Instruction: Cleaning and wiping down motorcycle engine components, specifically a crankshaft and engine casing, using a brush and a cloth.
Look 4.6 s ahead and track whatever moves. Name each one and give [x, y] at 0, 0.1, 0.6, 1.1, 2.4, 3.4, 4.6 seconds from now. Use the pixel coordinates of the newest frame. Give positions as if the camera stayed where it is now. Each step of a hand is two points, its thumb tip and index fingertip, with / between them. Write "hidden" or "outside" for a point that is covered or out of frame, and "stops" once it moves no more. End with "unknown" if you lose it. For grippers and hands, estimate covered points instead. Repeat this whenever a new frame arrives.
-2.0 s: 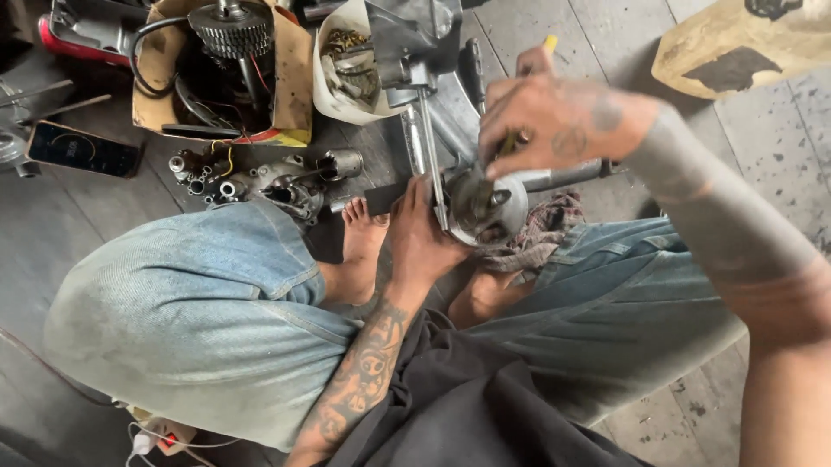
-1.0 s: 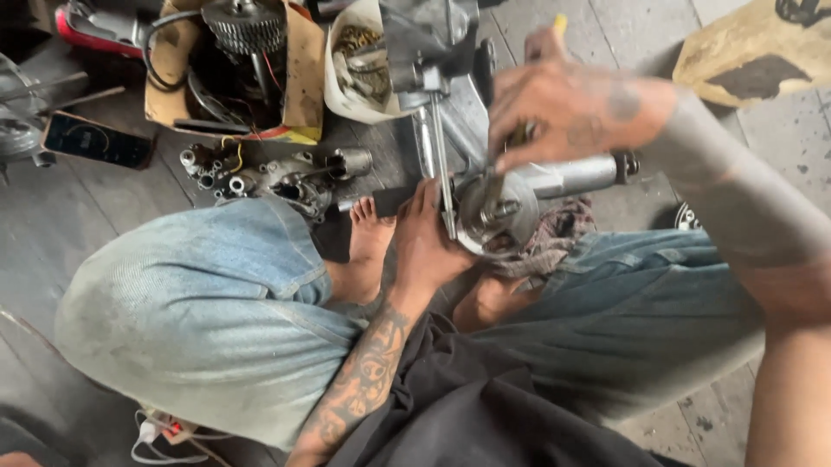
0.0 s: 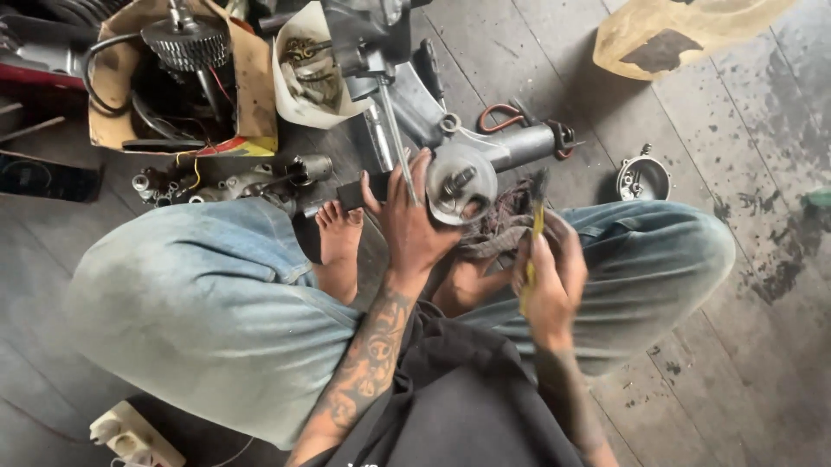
yellow-handled brush: [535, 240] [522, 235] [527, 186] [518, 147] [507, 221] [503, 205] [527, 148]
steel crankshaft with round webs: [460, 187] [462, 181] [466, 178] stops
left hand: [476, 214]/[432, 154] [480, 209]/[433, 152] [494, 211]/[434, 138] [483, 222]/[427, 136] [498, 205]/[442, 139] [499, 210]/[437, 142] [487, 220]/[432, 140]
right hand: [544, 236]/[540, 210] [528, 224]/[530, 198] [494, 184]/[516, 155] [489, 162]/[501, 115] [516, 243]/[486, 199] [521, 241]/[488, 182] [514, 164]/[520, 144]

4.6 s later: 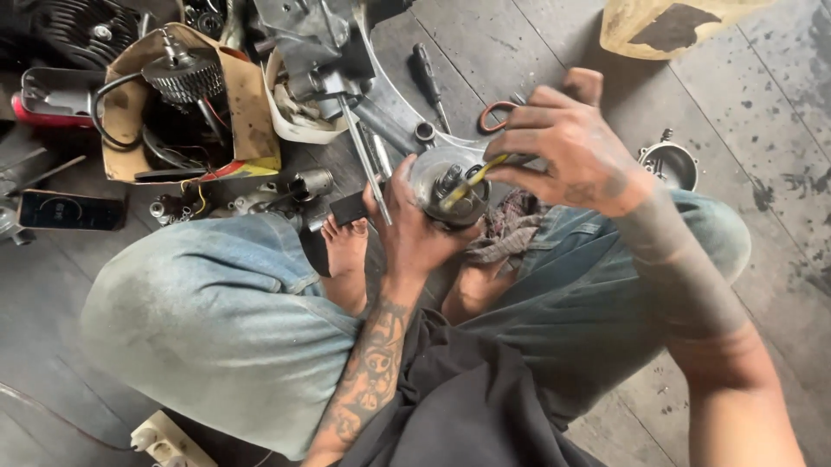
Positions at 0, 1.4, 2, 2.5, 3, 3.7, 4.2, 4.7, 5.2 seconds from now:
yellow-handled brush: [500, 160] [522, 122] [505, 139] [510, 123] [506, 130] [505, 133] [508, 125] [503, 227] [532, 212]
right hand: [488, 178]/[493, 156] [520, 134]/[513, 122] [493, 173]/[498, 151] [513, 142]/[513, 119] [504, 150]/[500, 128] [494, 145]/[497, 135] [502, 143]/[501, 129] [504, 240]/[510, 229] [532, 214]/[531, 205]

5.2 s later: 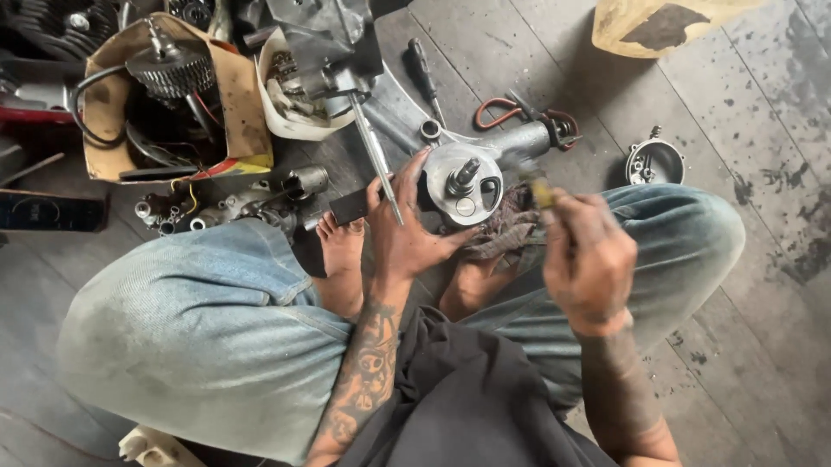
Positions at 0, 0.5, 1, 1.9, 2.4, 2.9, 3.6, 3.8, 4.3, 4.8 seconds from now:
yellow-handled brush: [548, 208] [508, 213] [513, 230] [610, 143] [589, 134] [558, 138] [543, 151] [546, 120] [534, 92] [533, 93]
right hand: [548, 210]/[546, 201] [509, 220]/[509, 203] [510, 240]/[501, 229] [581, 141]/[583, 138] [563, 141]/[562, 139] [547, 145]/[560, 149] [531, 150]/[549, 148] [530, 138]/[538, 122] [506, 119]/[526, 103] [506, 116]/[524, 105]

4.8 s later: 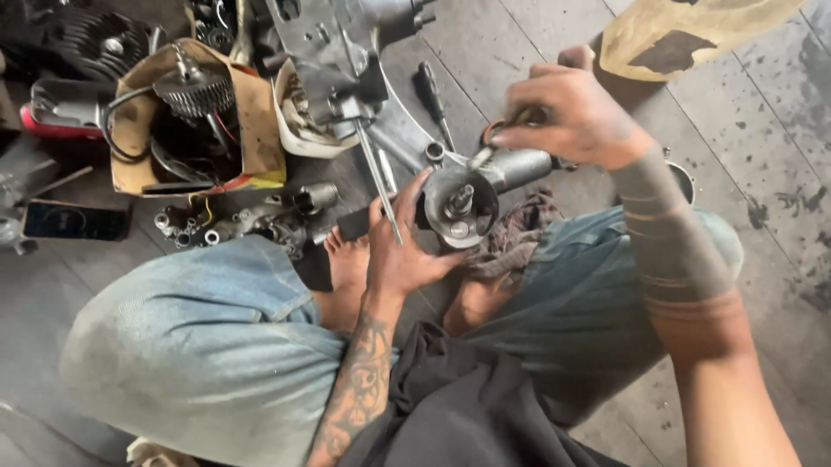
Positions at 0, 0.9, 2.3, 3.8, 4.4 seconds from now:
yellow-handled brush: [522, 119] [519, 150] [526, 160] [533, 168] [524, 166]
right hand: [496, 141]/[514, 131] [484, 179]/[510, 155] [492, 186]/[512, 167] [492, 180]/[524, 178] [479, 176]/[516, 180]

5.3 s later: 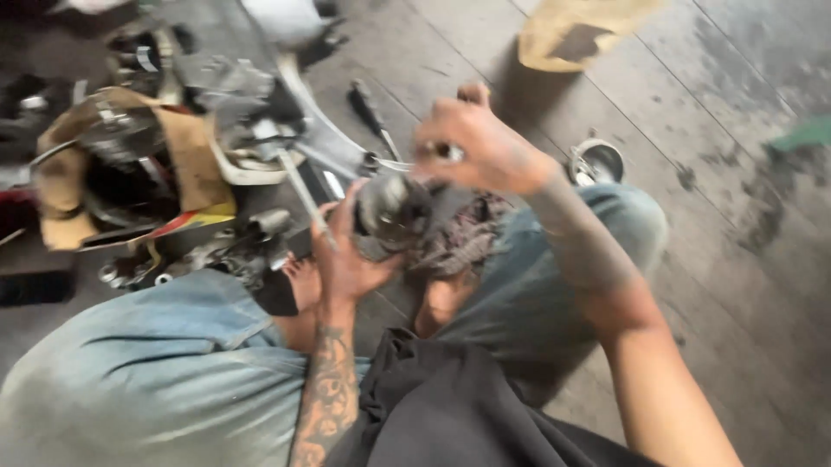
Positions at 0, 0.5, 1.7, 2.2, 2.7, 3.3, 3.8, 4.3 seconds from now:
yellow-handled brush: [435, 156] [432, 197] [442, 158] [442, 163] [445, 150] [462, 165] [434, 196] [430, 195]
right hand: [416, 173]/[426, 162] [409, 234]/[428, 208] [421, 162]/[433, 157] [411, 189]/[430, 165] [408, 173]/[429, 160] [435, 184]/[450, 172] [413, 224]/[427, 204] [404, 224]/[420, 210]

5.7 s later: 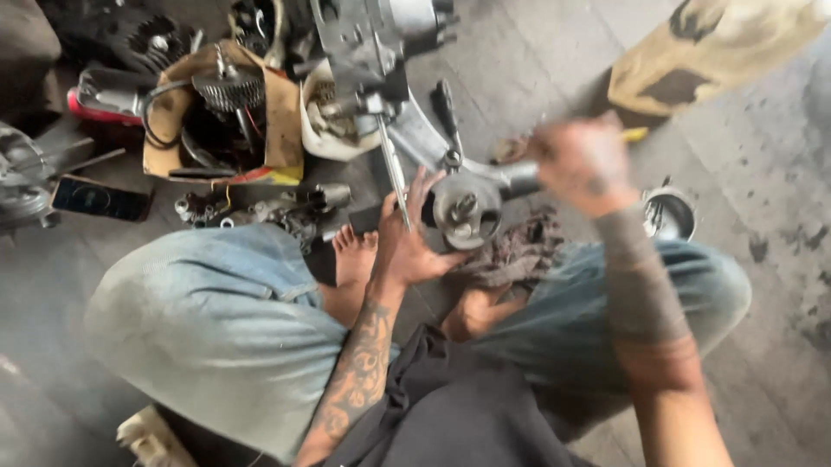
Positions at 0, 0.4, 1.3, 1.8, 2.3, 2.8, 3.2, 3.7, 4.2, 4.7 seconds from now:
yellow-handled brush: [571, 145] [546, 137] [529, 113] [562, 102] [552, 100] [545, 104] [520, 131] [532, 136] [523, 134] [525, 126]
right hand: [531, 154]/[548, 160] [500, 155]/[509, 152] [494, 131]/[501, 126] [517, 117]/[535, 113] [514, 111]/[525, 112] [510, 111]/[524, 114] [486, 148]/[494, 145] [509, 145]/[516, 143] [496, 140]/[504, 141] [498, 143]/[504, 140]

